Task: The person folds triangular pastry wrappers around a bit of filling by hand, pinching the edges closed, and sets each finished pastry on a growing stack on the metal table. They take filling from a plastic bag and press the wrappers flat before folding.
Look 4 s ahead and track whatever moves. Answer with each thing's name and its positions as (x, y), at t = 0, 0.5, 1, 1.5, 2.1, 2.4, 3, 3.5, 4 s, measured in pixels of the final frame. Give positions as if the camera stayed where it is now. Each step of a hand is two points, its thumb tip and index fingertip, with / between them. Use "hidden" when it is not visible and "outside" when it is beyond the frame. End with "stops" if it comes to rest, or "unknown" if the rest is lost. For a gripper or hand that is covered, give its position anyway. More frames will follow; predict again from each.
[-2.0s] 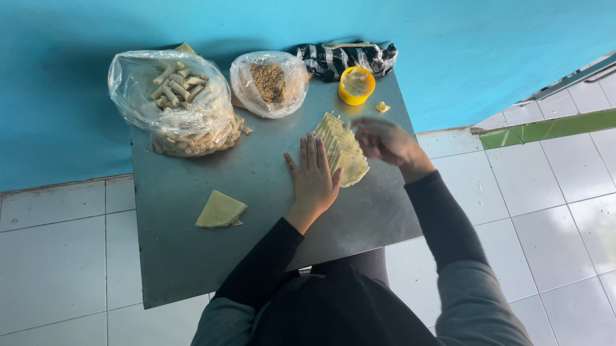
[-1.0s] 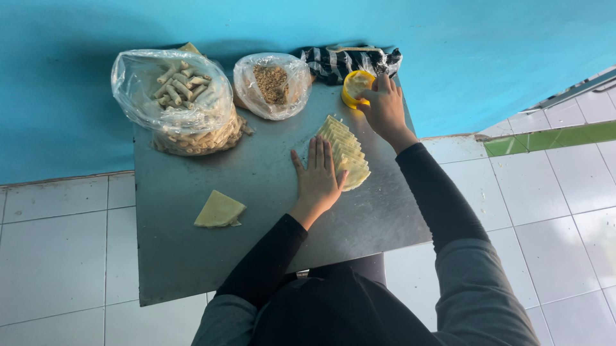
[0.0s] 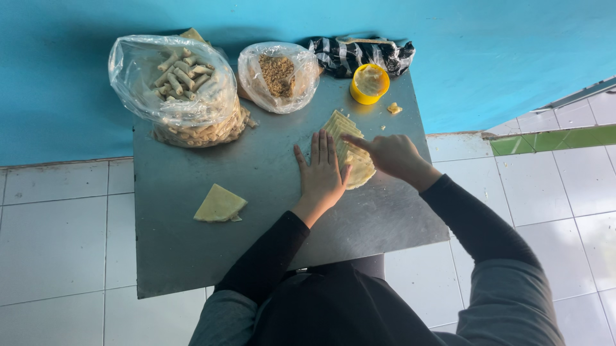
left hand: (348, 166)/(328, 136) (355, 167)/(328, 134) (354, 168)/(329, 133) (354, 167)/(328, 133) (353, 166)/(327, 133) (353, 167)/(328, 133) (353, 170)/(328, 137) (357, 174)/(329, 138) (348, 188)/(340, 182)
right hand: (374, 153)/(345, 134) (376, 160)/(348, 161) (371, 137)/(343, 141) (369, 106)/(340, 92) (373, 121)/(340, 111) (363, 127)/(330, 116) (369, 130)/(340, 110) (373, 131)/(352, 109) (389, 185)/(359, 172)

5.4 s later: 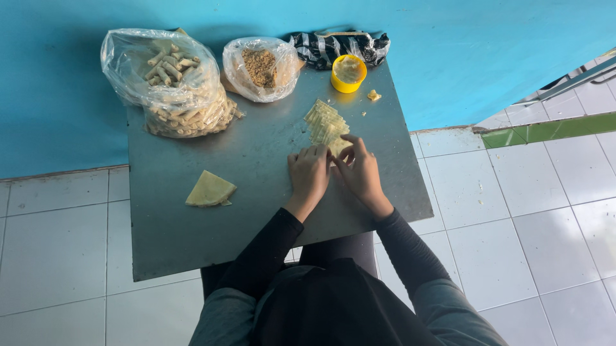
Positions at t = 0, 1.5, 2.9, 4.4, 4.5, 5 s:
triangular pastry wrapper: (338, 150) (277, 150) stops
small clear plastic spoon: hidden (257, 67) (285, 148) hidden hidden hidden
left hand: (331, 158)/(328, 155) (254, 152)/(250, 142) (255, 151)/(251, 142) (265, 150)/(259, 139) (265, 151)/(259, 140) (267, 152)/(264, 151)
right hand: (337, 160)/(344, 135) (263, 47)/(259, 50) (307, 143)/(302, 143) (280, 109)/(276, 95) (283, 133)/(283, 123) (289, 150)/(293, 141)

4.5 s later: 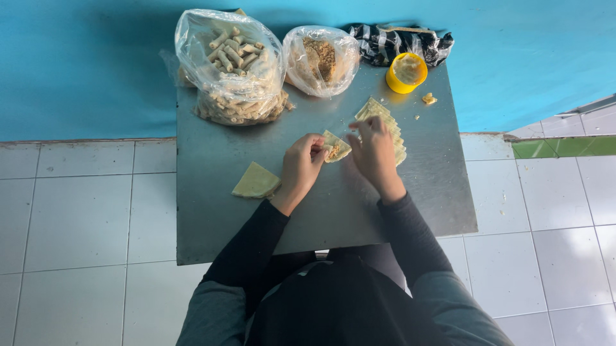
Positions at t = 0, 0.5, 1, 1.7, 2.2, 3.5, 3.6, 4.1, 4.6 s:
triangular pastry wrapper: (335, 147) (336, 147) (335, 145) (330, 144) (331, 147) (330, 145) (332, 145) (329, 136) (332, 109)
left hand: (327, 151)/(323, 140) (329, 152)/(327, 151) (329, 164)/(328, 151) (329, 159)/(327, 155) (329, 148)/(326, 150) (331, 147)/(321, 146) (329, 145)/(327, 143) (321, 126)/(310, 124) (339, 112)/(325, 108)
right hand: (349, 135)/(350, 124) (349, 152)/(355, 144) (347, 149)/(351, 136) (337, 155)/(333, 145) (331, 147)/(335, 143) (334, 146)/(341, 138) (335, 147)/(340, 140) (331, 125)/(337, 119) (393, 135)/(397, 126)

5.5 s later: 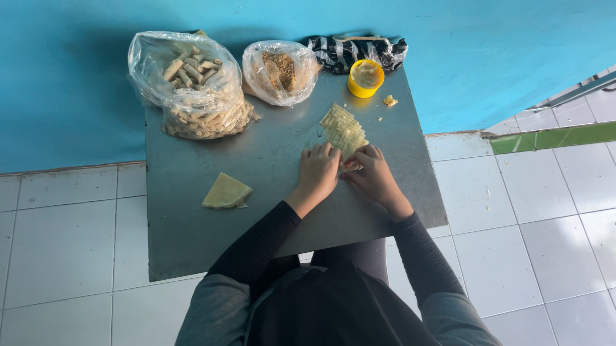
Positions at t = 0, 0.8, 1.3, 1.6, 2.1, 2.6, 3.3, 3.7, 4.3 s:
triangular pastry wrapper: (349, 157) (371, 132) (291, 153) (289, 153) (287, 152) (286, 152) (285, 152) (287, 152) (290, 152)
small clear plastic spoon: hidden hidden hidden hidden (276, 84) (282, 70) (290, 75) (307, 133) (300, 157)
left hand: (334, 167)/(337, 160) (335, 163)/(338, 157) (281, 143)/(276, 137) (277, 152)/(268, 141) stops
right hand: (346, 174)/(350, 164) (371, 126)/(371, 124) (299, 141)/(293, 131) (288, 120)/(290, 98) (281, 89)/(285, 83) (297, 62)/(293, 61) (319, 69)/(310, 73) (336, 125)/(328, 128) (320, 156)/(315, 157)

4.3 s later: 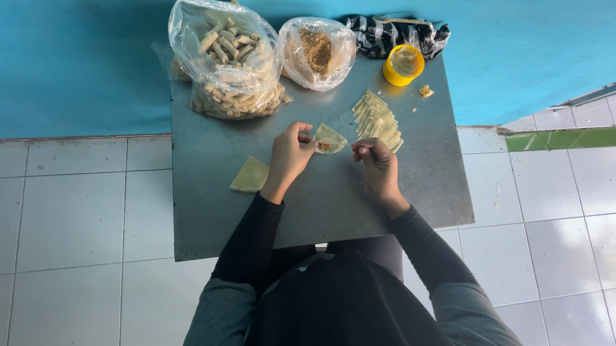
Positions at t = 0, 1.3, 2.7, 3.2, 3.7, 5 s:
triangular pastry wrapper: (329, 140) (329, 140) (326, 135) (328, 140) (327, 138) (327, 121)
left hand: (315, 142)/(309, 127) (325, 144)/(318, 129) (323, 145)/(320, 140) (329, 146)/(323, 142) (326, 141)/(321, 137) (331, 120)/(322, 118)
right hand: (361, 147)/(356, 148) (343, 145)/(346, 138) (329, 150)/(326, 142) (333, 142)/(332, 138) (331, 139)/(336, 132) (370, 115)/(378, 107)

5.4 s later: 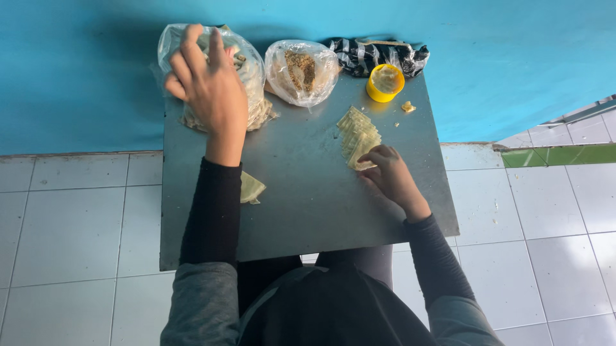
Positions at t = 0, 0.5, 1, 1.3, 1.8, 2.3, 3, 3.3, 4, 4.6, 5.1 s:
triangular pastry wrapper: (363, 158) (367, 152) (369, 137) (309, 163) (295, 159) (295, 159) (303, 160) (302, 162) (303, 163) (305, 158) (303, 157)
small clear plastic spoon: hidden hidden hidden hidden (304, 74) (316, 75) (322, 161) (315, 170) hidden hidden hidden
left hand: (236, 53)/(228, 43) (359, 155)/(357, 151) (322, 142)/(323, 140) (303, 152)/(295, 143) (292, 156)/(287, 146) (292, 154)/(286, 146) (293, 158)/(290, 147) (294, 157)/(290, 147) (302, 159)/(297, 152) (305, 162)/(301, 159) (304, 162)/(301, 160)
right hand: (363, 173)/(362, 162) (374, 152)/(375, 150) (357, 130)/(357, 126) (312, 127)/(312, 103) (318, 73)/(315, 70) (346, 72)/(334, 75) (342, 164)/(334, 161) (337, 183)/(328, 175) (300, 95)/(303, 68) (328, 162)/(330, 160) (326, 163)/(329, 161)

